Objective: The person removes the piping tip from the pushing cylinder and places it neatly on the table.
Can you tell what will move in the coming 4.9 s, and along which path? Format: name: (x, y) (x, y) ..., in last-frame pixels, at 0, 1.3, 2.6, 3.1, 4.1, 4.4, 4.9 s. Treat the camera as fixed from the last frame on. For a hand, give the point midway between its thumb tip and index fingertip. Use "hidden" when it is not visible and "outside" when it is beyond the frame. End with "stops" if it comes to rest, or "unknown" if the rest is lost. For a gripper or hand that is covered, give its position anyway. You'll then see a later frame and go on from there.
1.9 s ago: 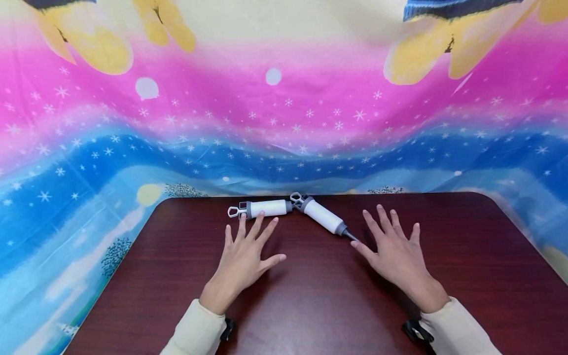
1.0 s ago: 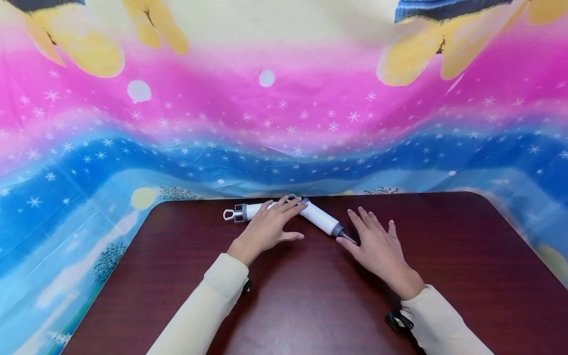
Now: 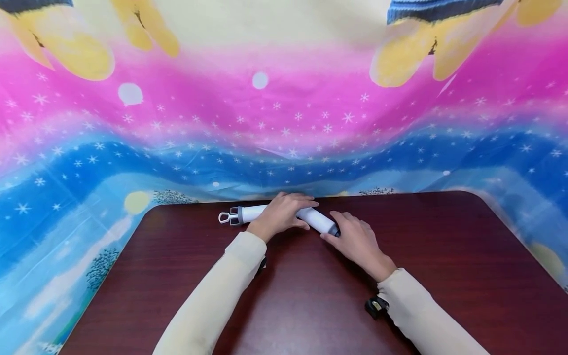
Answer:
white piping syringe cylinder: (311, 217) (315, 216) (309, 219) (301, 227) (292, 235) stops
gray screw ring cap: (335, 230) (337, 226) (341, 224) (334, 228) (325, 232) stops
left hand: (318, 216) (321, 215) (316, 220) (310, 228) (301, 237) stops
right hand: (330, 224) (331, 224) (329, 224) (323, 229) (317, 234) stops

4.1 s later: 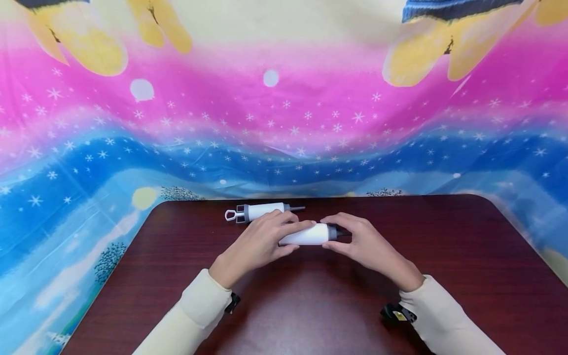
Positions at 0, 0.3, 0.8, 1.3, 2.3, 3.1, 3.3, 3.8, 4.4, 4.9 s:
right hand: (324, 234) (325, 234) (328, 235) (329, 235) (332, 235) (332, 237) stops

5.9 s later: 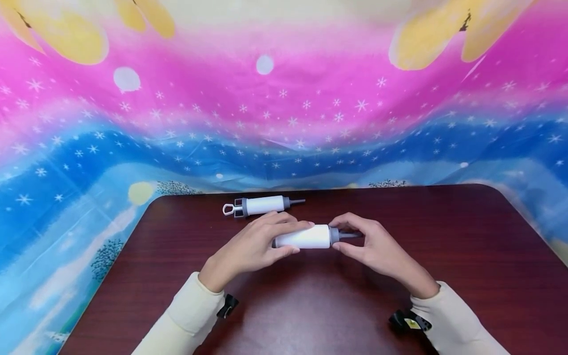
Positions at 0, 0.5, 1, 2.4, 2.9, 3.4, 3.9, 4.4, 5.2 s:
white piping syringe cylinder: (299, 238) (297, 238) (298, 237) (297, 237) (297, 237) (297, 238) (297, 238) (296, 237) (277, 237)

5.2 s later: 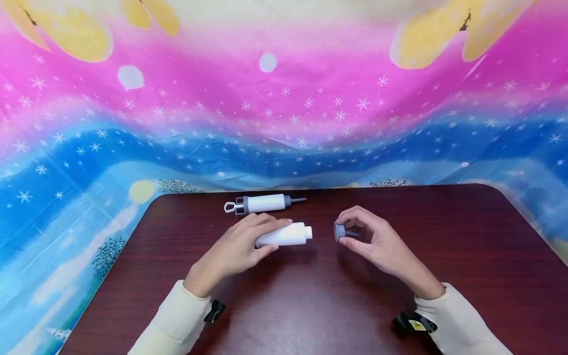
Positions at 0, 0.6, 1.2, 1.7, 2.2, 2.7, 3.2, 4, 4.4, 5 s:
white piping syringe cylinder: (279, 235) (265, 231) (264, 226) (263, 226) (263, 227) (262, 227) (255, 227) stops
left hand: (286, 236) (271, 231) (270, 227) (270, 225) (270, 226) (271, 227) (275, 226) (301, 232) (313, 236) (327, 234)

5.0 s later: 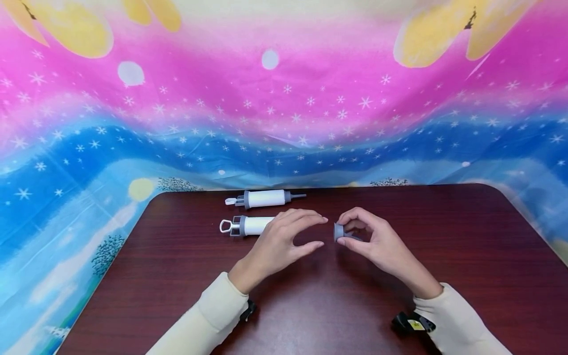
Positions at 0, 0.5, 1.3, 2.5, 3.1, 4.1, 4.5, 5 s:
gray screw ring cap: (339, 232) (336, 231) (336, 229) (328, 224) (328, 225) (329, 228) stops
thin gray piping tip: (351, 235) (345, 233) (345, 232) (341, 230) stops

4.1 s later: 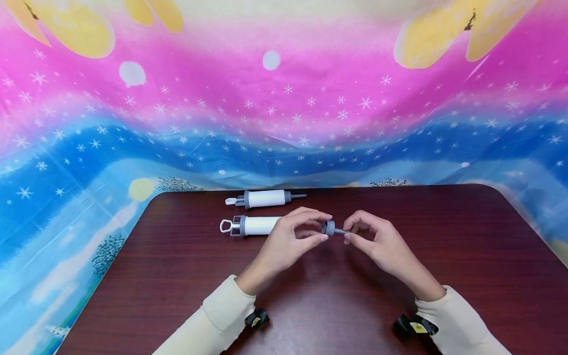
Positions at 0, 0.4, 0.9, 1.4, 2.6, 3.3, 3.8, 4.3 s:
thin gray piping tip: (339, 231) (338, 231) (339, 233) (339, 234) (339, 231) (339, 231) (340, 231) (324, 233)

